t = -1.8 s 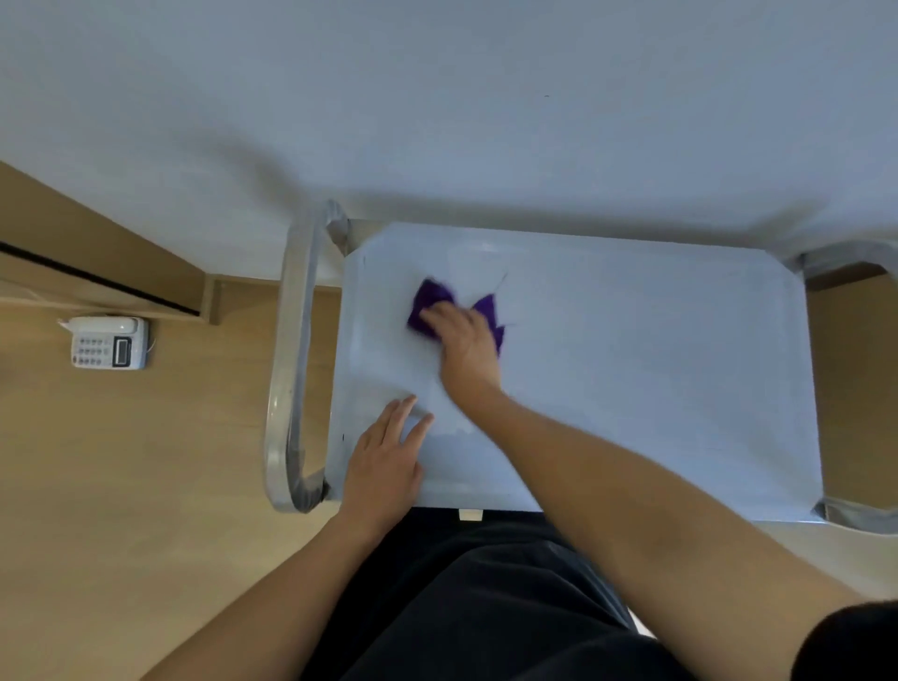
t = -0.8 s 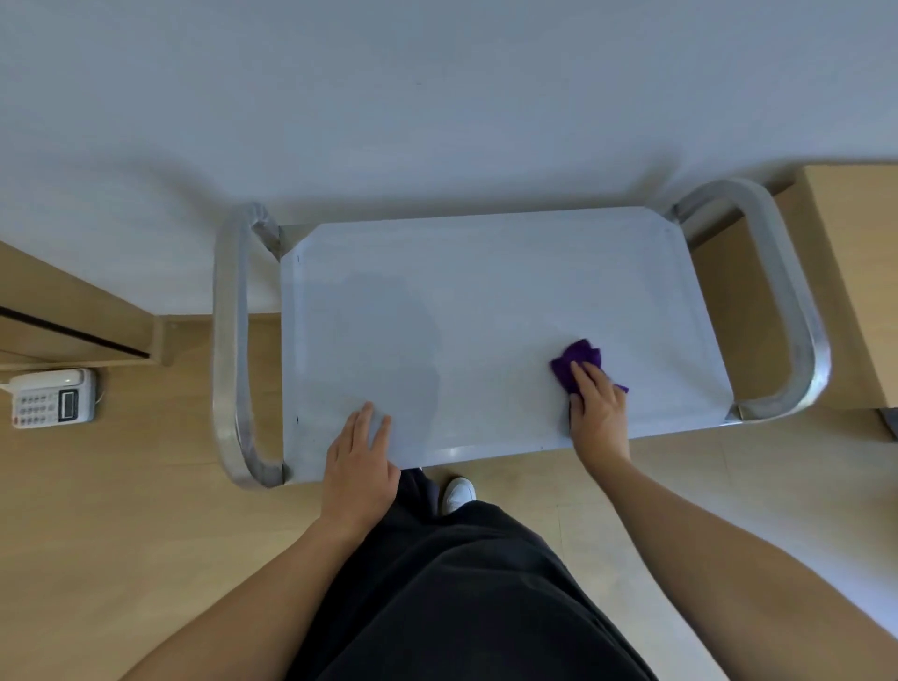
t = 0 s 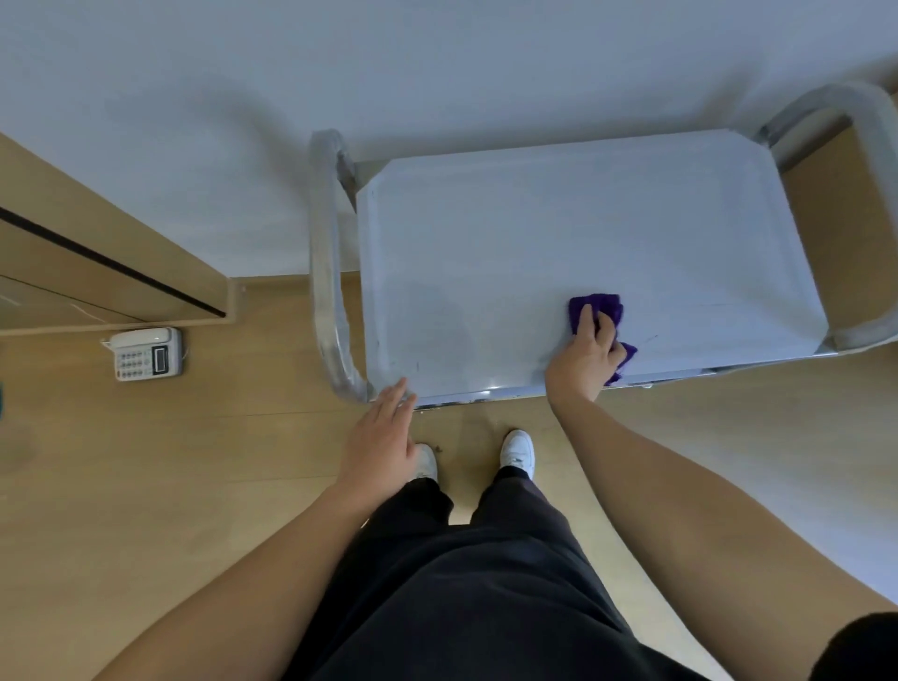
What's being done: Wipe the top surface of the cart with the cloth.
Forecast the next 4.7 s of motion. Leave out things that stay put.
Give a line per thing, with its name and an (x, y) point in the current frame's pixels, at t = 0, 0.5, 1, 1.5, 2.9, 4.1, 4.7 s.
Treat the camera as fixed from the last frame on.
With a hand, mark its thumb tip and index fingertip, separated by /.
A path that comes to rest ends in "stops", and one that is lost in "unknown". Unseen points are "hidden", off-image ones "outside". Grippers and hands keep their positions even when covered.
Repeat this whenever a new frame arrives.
purple cloth: (599, 326) (413, 350) (409, 384) (438, 383) (452, 379) (474, 391) (492, 451)
left hand: (407, 435)/(413, 389) (380, 433)/(388, 391) (393, 404)/(393, 380) (426, 363)/(422, 362) (442, 368)/(430, 333) (441, 381)/(448, 356) (443, 447)/(445, 422)
right hand: (583, 357)/(592, 311) (406, 375)/(397, 347) (413, 382)/(425, 380) (451, 375)/(452, 374) (485, 377)/(465, 317) (476, 379)/(478, 361) (494, 458)/(495, 432)

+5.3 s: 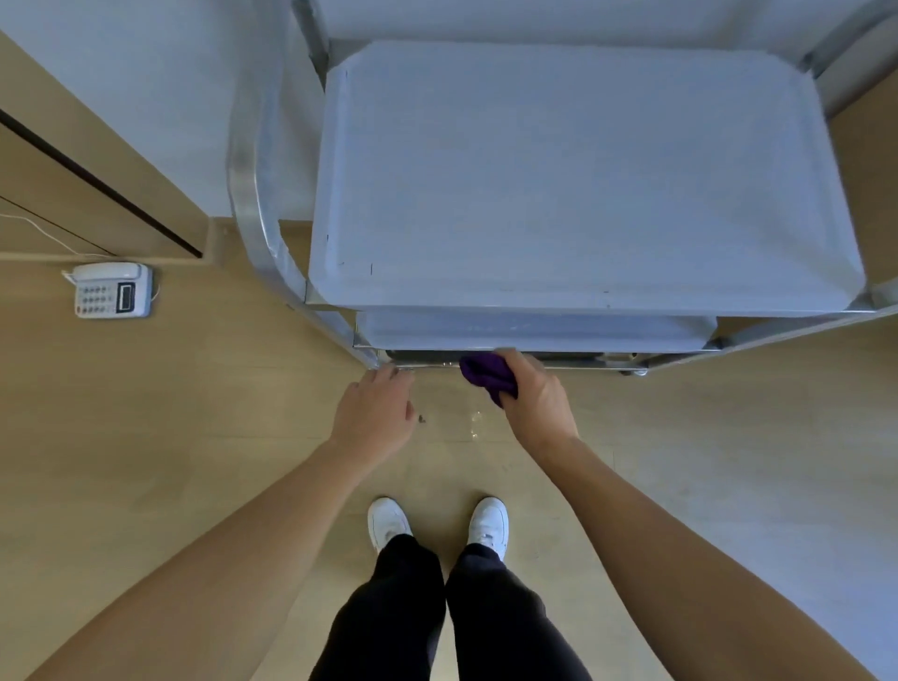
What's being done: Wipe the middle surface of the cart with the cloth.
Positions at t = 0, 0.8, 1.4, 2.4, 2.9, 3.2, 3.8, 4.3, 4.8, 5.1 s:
purple cloth: (488, 374) (434, 314) (479, 307) (416, 300) (543, 314) (530, 312) (424, 314) (411, 253) (417, 251) (416, 216)
left hand: (406, 397)/(409, 372) (383, 346)/(385, 342) (382, 352)/(389, 342) (385, 347)/(381, 351) (409, 347)/(408, 345) (405, 341)/(405, 341) (394, 342)/(396, 339) (390, 339)/(395, 346) (409, 312)/(399, 293) (409, 312)/(402, 290)
right hand: (503, 390)/(490, 357) (400, 322)/(398, 299) (436, 301)/(449, 282) (391, 303)/(387, 282) (520, 307)/(527, 286) (499, 308)/(508, 286) (400, 324)/(409, 292) (387, 258)/(393, 236) (399, 258)/(402, 234) (393, 219)/(402, 198)

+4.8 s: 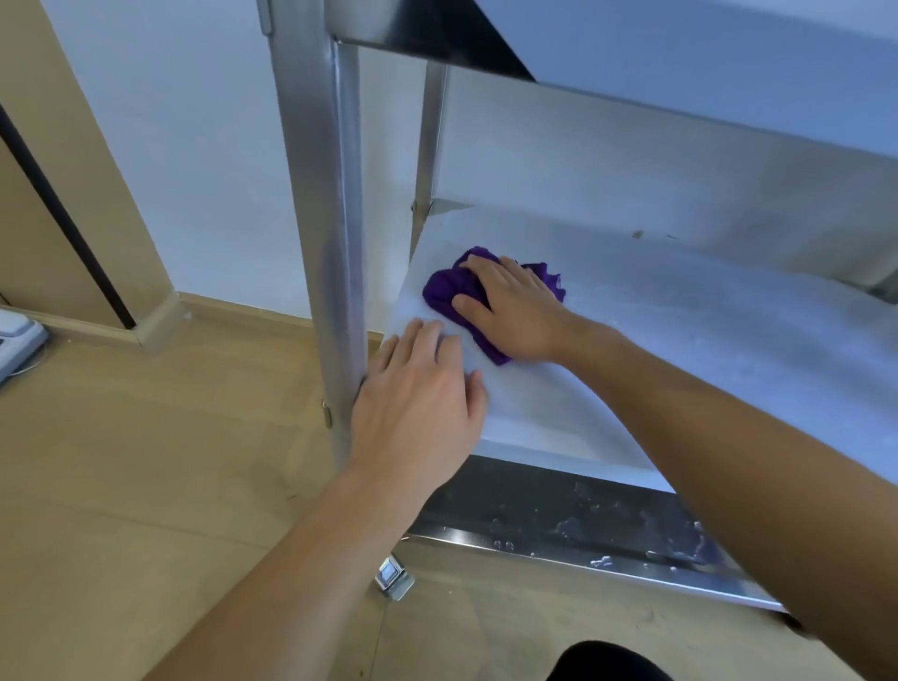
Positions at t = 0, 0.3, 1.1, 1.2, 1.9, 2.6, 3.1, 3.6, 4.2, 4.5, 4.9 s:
purple cloth: (487, 293) (484, 260) (503, 284) (496, 253) (565, 356) (746, 397) outside outside outside (840, 382) outside
left hand: (470, 373)/(447, 344) (470, 372)/(452, 343) (480, 375)/(461, 344) (481, 378)/(462, 347) (483, 383)/(462, 358) (708, 463)/(695, 434) (841, 481)/(811, 456) (846, 482)/(810, 457) (831, 467)/(796, 448) (808, 448)/(768, 433) (807, 448)/(790, 429)
right hand: (456, 293)/(464, 267) (451, 250)/(465, 237) (467, 275)/(480, 261) (463, 243)/(480, 235) (527, 354)/(540, 320) (709, 385)/(716, 356) outside (860, 414)/(875, 388) outside (796, 362)/(810, 341) outside

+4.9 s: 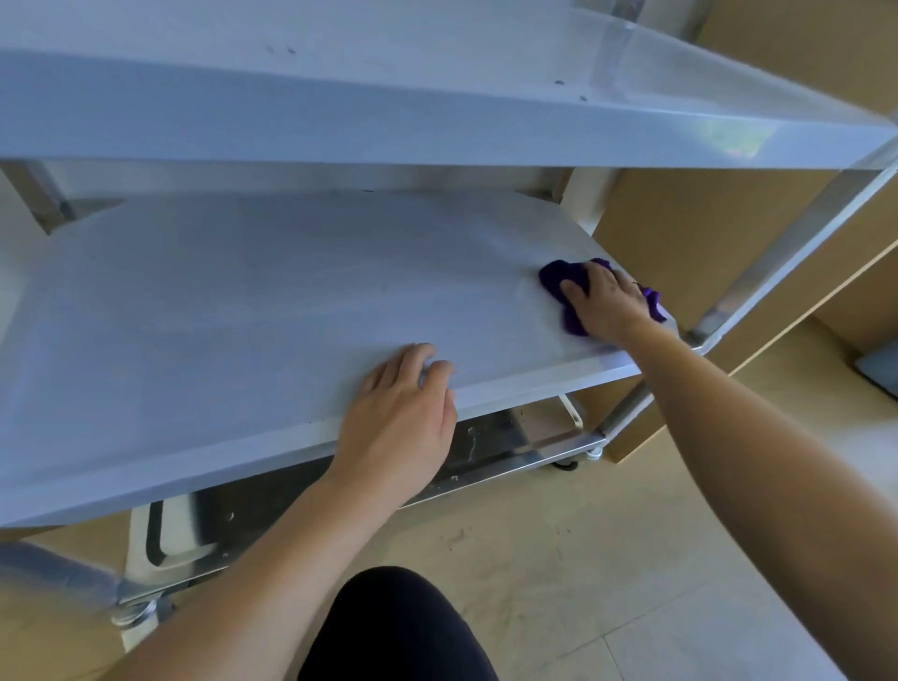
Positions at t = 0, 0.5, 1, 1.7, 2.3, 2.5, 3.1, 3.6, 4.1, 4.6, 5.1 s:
purple cloth: (593, 291) (581, 292) (471, 318) (459, 306) (332, 302) (428, 283) (308, 280) (203, 286) (394, 270) (464, 285) (623, 292)
left hand: (442, 392)/(442, 373) (331, 401)/(339, 371) (342, 406)/(340, 378) (338, 409)/(337, 369) (278, 413)/(277, 370) (258, 416)/(251, 375) (195, 408)/(204, 371) (199, 416)/(201, 359) (215, 408)/(218, 370) (362, 382)/(362, 356) (465, 369)/(464, 354)
right hand: (566, 280)/(581, 271) (545, 281)/(568, 270) (440, 318)/(450, 285) (421, 298)/(439, 272) (288, 301)/(305, 267) (390, 277)/(407, 253) (264, 280)/(282, 251) (152, 302)/(162, 269) (358, 267)/(376, 244) (432, 279)/(448, 254) (593, 279)/(605, 271)

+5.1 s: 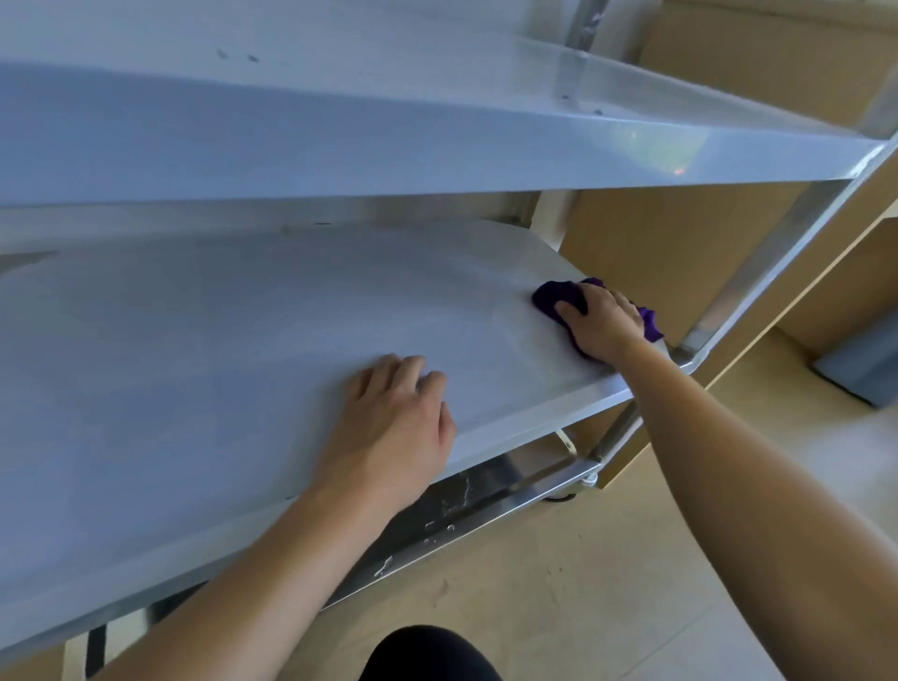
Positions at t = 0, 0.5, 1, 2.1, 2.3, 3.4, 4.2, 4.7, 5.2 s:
purple cloth: (592, 312) (477, 291) (427, 280) (534, 270) (525, 253) (495, 234) (492, 258) (496, 266) (431, 272)
left hand: (432, 408)/(430, 391) (429, 408)/(430, 385) (428, 408)/(427, 402) (448, 398)/(447, 401) (455, 398)/(454, 402) (472, 390)/(476, 392) (463, 397)/(463, 394) (467, 394)/(467, 391) (462, 394)/(462, 384)
right hand: (561, 300)/(572, 291) (450, 294)/(460, 271) (398, 288)/(403, 266) (512, 264)/(518, 250) (502, 249)/(510, 234) (471, 230)/(479, 215) (468, 258)/(471, 239) (475, 264)/(480, 248) (409, 279)/(406, 255)

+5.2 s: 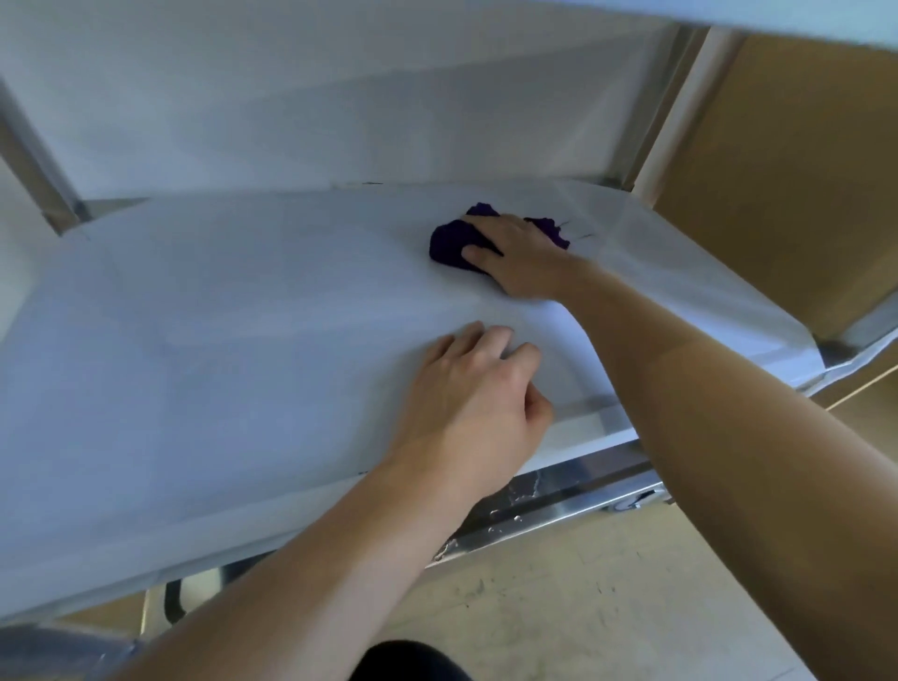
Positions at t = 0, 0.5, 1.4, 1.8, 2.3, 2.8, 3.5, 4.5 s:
purple cloth: (491, 239) (503, 273) (408, 253) (299, 223) (428, 207) (195, 246) (297, 349) outside
left hand: (516, 385)/(518, 372) (463, 390)/(467, 373) (236, 447)/(262, 406) (240, 451)/(272, 408) (243, 447)/(271, 401) (235, 442)/(263, 394) (192, 433)/(204, 431) outside
right hand: (465, 246)/(463, 219) (473, 278)/(480, 245) (371, 259)/(382, 233) (245, 234)/(259, 210) (395, 205)/(409, 190) (151, 260)/(149, 229) (272, 324)/(303, 298) outside

